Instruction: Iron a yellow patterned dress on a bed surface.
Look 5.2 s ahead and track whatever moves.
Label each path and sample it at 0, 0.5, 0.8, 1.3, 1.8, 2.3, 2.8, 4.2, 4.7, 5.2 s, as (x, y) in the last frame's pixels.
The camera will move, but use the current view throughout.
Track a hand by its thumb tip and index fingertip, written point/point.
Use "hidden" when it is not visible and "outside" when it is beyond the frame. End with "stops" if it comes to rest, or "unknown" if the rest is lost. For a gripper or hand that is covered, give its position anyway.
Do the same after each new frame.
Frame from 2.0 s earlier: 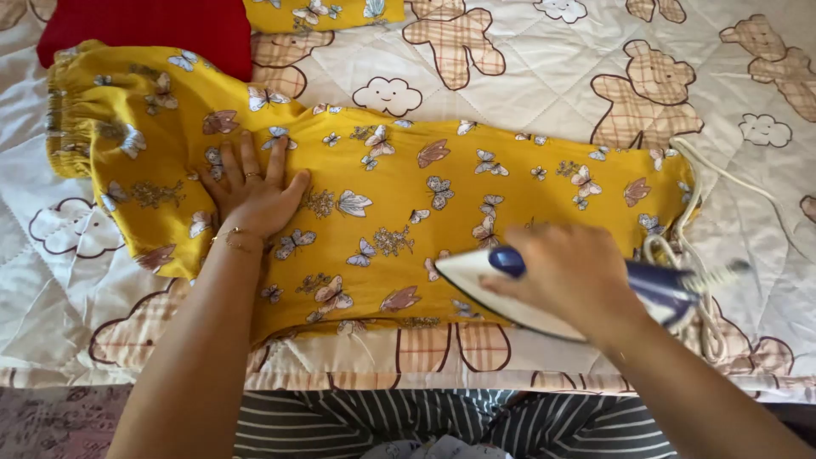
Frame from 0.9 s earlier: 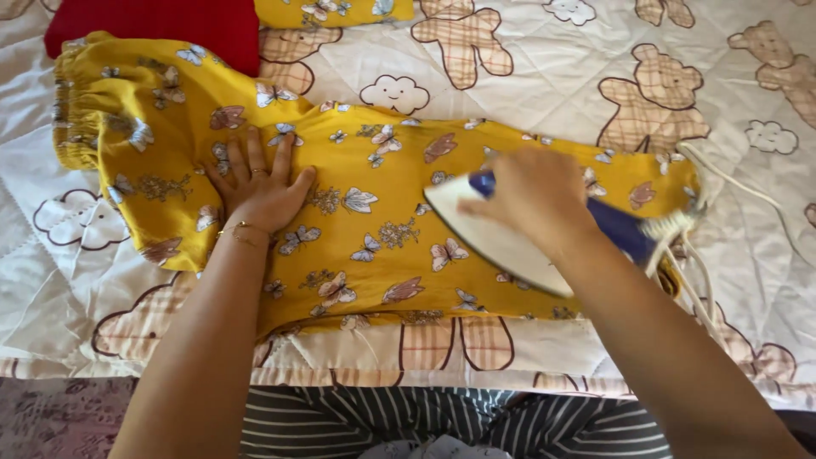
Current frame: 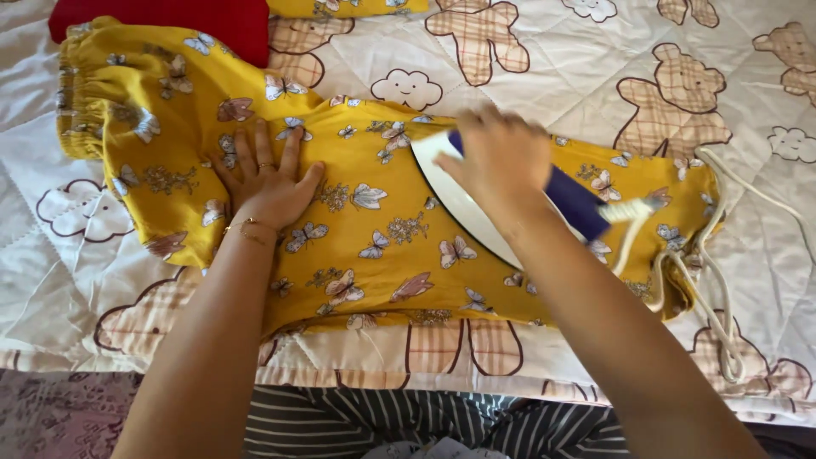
white and purple iron: (510, 194) (501, 192) (494, 196) (491, 274) (493, 264) (493, 264) (493, 264) (498, 287) (489, 190) (527, 223)
left hand: (320, 167)/(296, 129) (319, 167)/(295, 129) (317, 167)/(292, 127) (318, 167)/(293, 128) (317, 168)/(292, 129) (320, 166)/(294, 126) (323, 167)/(298, 128) (325, 168)/(300, 129) (443, 161)/(442, 134) (489, 186)/(474, 151)
right hand: (439, 167)/(467, 135) (692, 203)/(693, 205) (588, 261)/(565, 170) (498, 380)/(518, 269) (628, 285)/(642, 252) (765, 291)/(796, 280) (783, 316)/(810, 302) (508, 391)/(524, 297) (485, 246)/(514, 176) (519, 279)/(556, 210)

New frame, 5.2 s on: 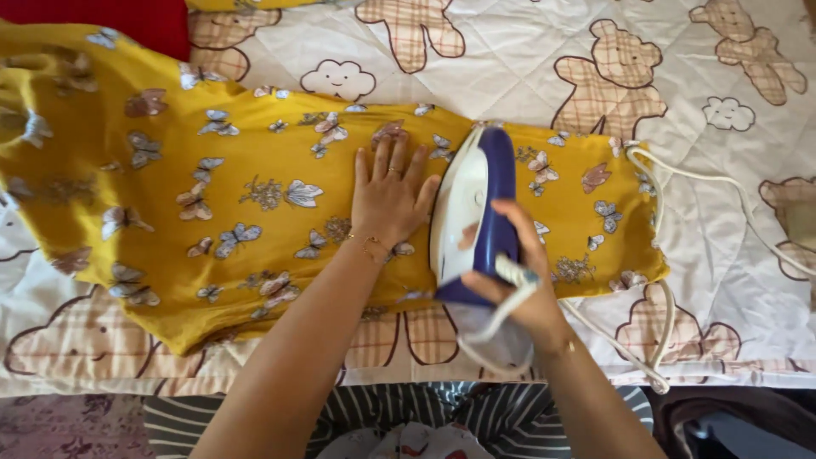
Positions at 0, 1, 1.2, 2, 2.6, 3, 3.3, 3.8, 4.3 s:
white and purple iron: (476, 217) (569, 297) (507, 282) (414, 244) (422, 254) (424, 251) (424, 251) (424, 251) (440, 234)
left hand: (435, 180)/(420, 144) (284, 226)/(272, 186) (269, 216)/(249, 177) stops
right hand: (460, 277)/(493, 203) (620, 405)/(628, 314) (564, 381)/(550, 291) (420, 338)/(425, 246) (415, 348)/(426, 255) (600, 300)/(633, 262) (705, 305)/(698, 292) (591, 69)/(617, 68) (416, 215)/(417, 147)

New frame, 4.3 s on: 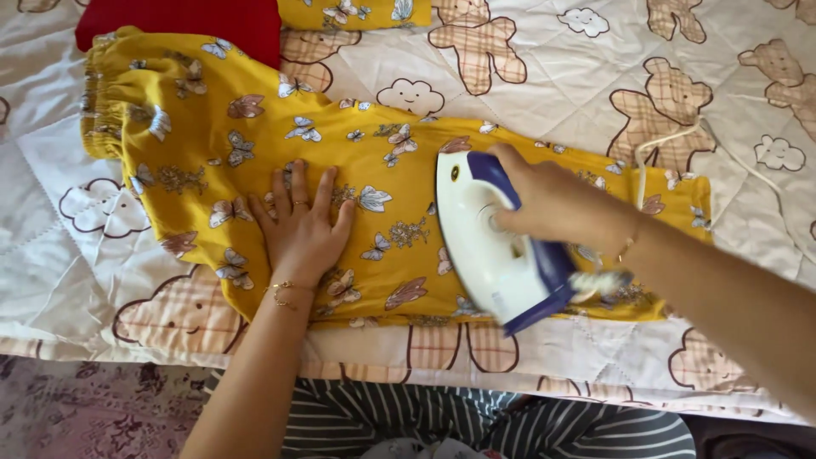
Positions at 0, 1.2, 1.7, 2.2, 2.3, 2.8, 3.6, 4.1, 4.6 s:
white and purple iron: (501, 238) (591, 172) (485, 137) (594, 174) (622, 186) (519, 160) (580, 171) (664, 218) (476, 156)
right hand: (493, 215)/(495, 154) (590, 151)/(595, 127) (489, 111)/(482, 95) (587, 153)/(594, 123) (612, 166)/(625, 138) (504, 149)/(507, 117) (570, 150)/(585, 129) (666, 201)/(681, 179) (457, 153)/(480, 120)

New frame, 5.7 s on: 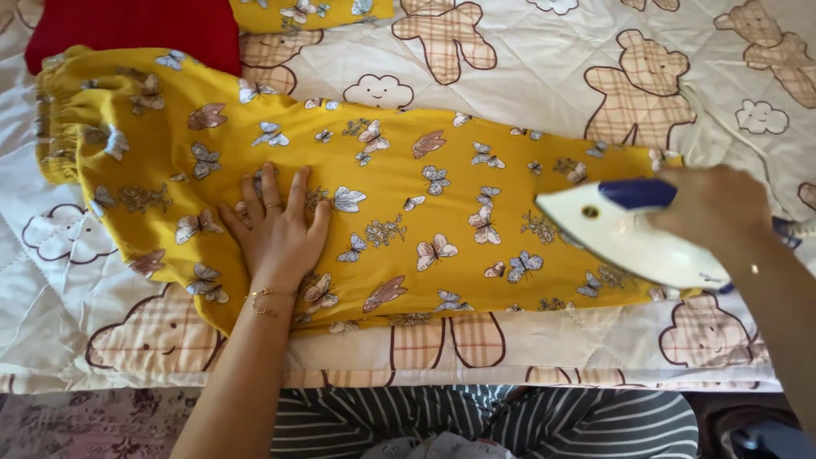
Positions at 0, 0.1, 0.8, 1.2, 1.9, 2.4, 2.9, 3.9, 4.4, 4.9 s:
white and purple iron: (650, 235) (633, 253) (435, 142) (457, 220) (471, 294) (452, 302) (652, 292) (387, 299) (572, 294) (455, 272)
left hand: (324, 207)/(302, 170) (324, 207)/(303, 170) (324, 207)/(301, 171) (325, 208)/(303, 171) (325, 208)/(303, 173) (325, 205)/(304, 173) (319, 209)/(300, 176) (127, 235)/(82, 211) (140, 257)/(95, 220) (348, 218)/(339, 174)
right hand: (649, 223)/(656, 181) (632, 245)/(632, 202) (409, 131)/(427, 101) (442, 198)/(435, 173) (459, 289)/(458, 265) (450, 292)/(442, 279) (646, 287)/(643, 247) (377, 284)/(373, 276) (569, 282)/(563, 251) (396, 278)/(415, 238)

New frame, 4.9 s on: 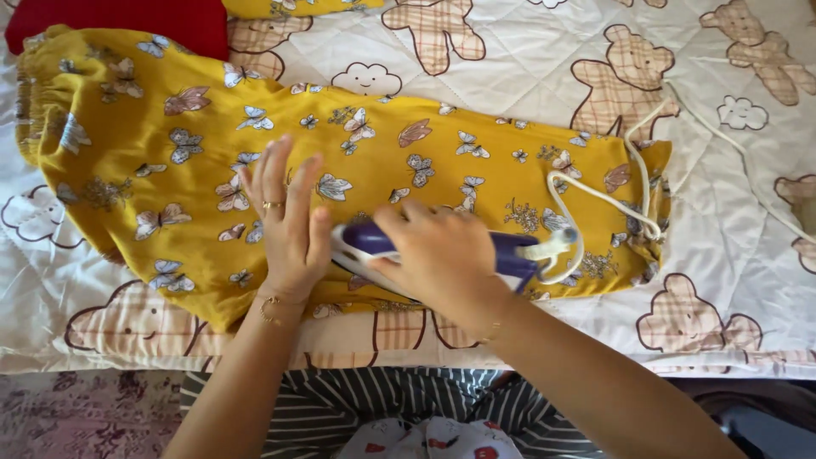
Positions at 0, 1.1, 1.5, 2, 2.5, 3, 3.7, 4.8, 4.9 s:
white and purple iron: (431, 261) (493, 279) (471, 187) (443, 139) (623, 186) (570, 165) (498, 131) (636, 263) (631, 259)
left hand: (323, 205)/(314, 161) (373, 230)/(348, 172) (378, 230)/(353, 178) (374, 230)/(353, 179) (374, 227)/(354, 177) stops
right hand: (372, 266)/(391, 227) (435, 268)/(458, 224) (419, 174)/(443, 131) (401, 123)/(423, 80) (587, 165)/(627, 127) (535, 158)/(563, 109) (468, 76)/(495, 87) (617, 229)/(648, 229) (618, 215)/(649, 222)

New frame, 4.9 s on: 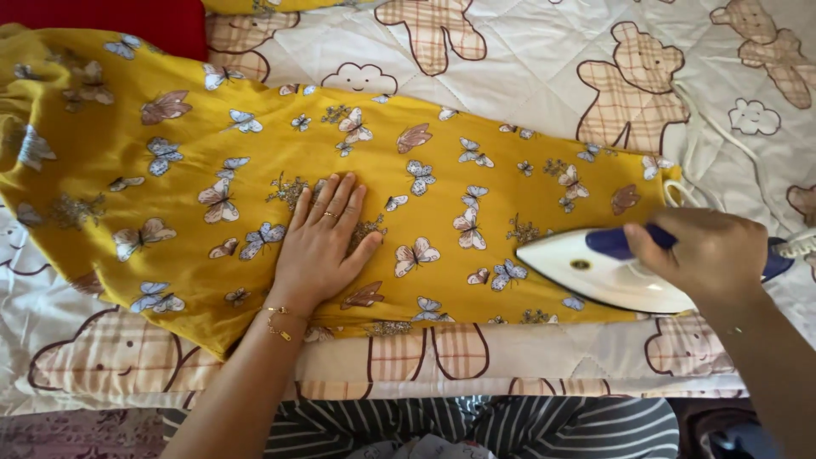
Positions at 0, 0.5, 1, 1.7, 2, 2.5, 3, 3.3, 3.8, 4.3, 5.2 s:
white and purple iron: (640, 268) (585, 175) (452, 128) (547, 142) (652, 168) (602, 157) (422, 132) (426, 132) stops
right hand: (631, 226)/(661, 232) (574, 113)/(594, 129) (395, 94)/(426, 73) (464, 124)/(507, 111) (568, 150)/(608, 137) (510, 146)/(563, 128) (326, 118)/(361, 97) (336, 121)/(348, 98) (563, 233)/(576, 208) (656, 241)/(689, 210) (679, 285)/(683, 273)

